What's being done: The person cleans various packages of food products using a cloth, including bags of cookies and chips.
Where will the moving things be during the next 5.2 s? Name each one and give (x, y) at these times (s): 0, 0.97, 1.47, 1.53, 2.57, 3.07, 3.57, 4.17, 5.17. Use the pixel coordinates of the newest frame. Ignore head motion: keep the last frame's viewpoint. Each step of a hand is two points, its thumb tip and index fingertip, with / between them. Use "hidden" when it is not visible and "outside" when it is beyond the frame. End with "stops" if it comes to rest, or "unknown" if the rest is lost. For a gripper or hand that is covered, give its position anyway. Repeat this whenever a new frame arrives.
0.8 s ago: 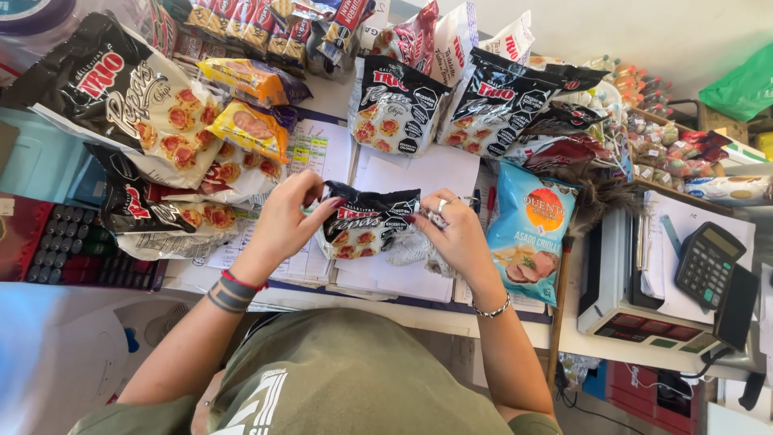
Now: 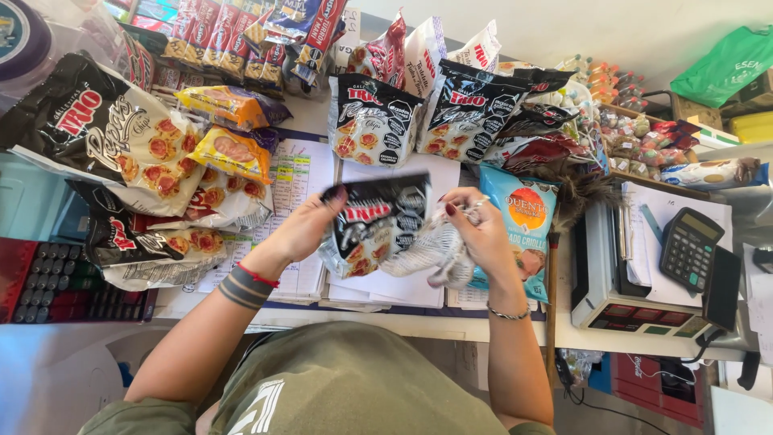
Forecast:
black and white Trio cookie bag: (377, 222) (366, 213) (376, 195) (374, 196) (386, 174) (367, 174) (390, 176) (400, 215) (397, 321)
off-white woven cleaning cloth: (435, 250) (405, 204) (353, 260) (368, 252) (409, 213) (373, 260) (421, 254) (330, 292) (373, 251)
left hand: (345, 189)/(357, 204) (359, 204)/(372, 217) (327, 156)/(363, 160) (320, 153)/(359, 155) (366, 138)/(387, 149) (323, 157)/(352, 137) (340, 159)/(368, 135) (349, 174)/(382, 161) (377, 268)/(412, 260)
right hand: (444, 210)/(445, 201) (372, 236)/(381, 196) (350, 275)/(339, 274) (352, 275)/(348, 277) (389, 254)/(394, 229) (377, 235)/(408, 196) (411, 221)/(436, 181) (396, 226)/(380, 205) (386, 295)/(369, 242)

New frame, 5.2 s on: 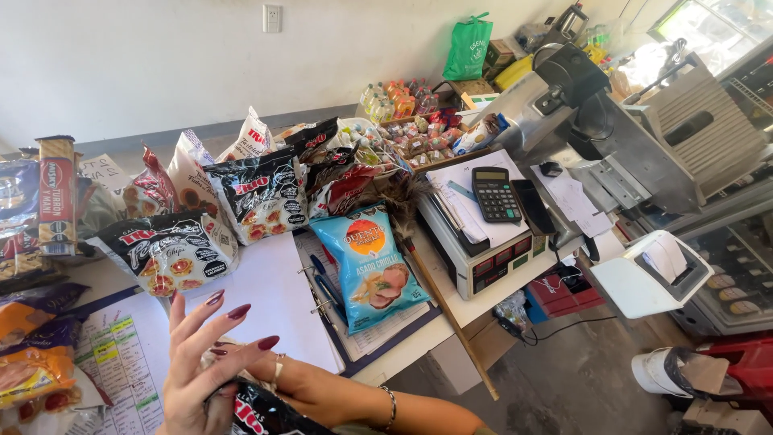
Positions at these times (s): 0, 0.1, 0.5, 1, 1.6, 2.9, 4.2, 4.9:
black and white Trio cookie bag: (268, 413) (264, 414) (264, 394) (177, 388) (152, 373) (183, 360) (186, 377) (243, 316)
off-white woven cleaning cloth: (223, 362) (224, 359) (276, 314) (237, 388) (234, 366) (263, 393) (268, 384) (218, 364)
left hand: (218, 382)/(259, 348) (210, 379)/(258, 348) (202, 349)/(230, 348) (96, 354)/(135, 336) (39, 362)/(79, 344) (71, 363)/(114, 347) (76, 348)/(123, 341) (156, 339)/(183, 318)
right hand: (255, 395)/(220, 355) (254, 378)/(230, 357) (283, 322)/(259, 293) (256, 415)/(229, 378) (215, 413)/(227, 340) (251, 364)/(247, 327) (253, 352)/(240, 346) (200, 417)/(188, 365)

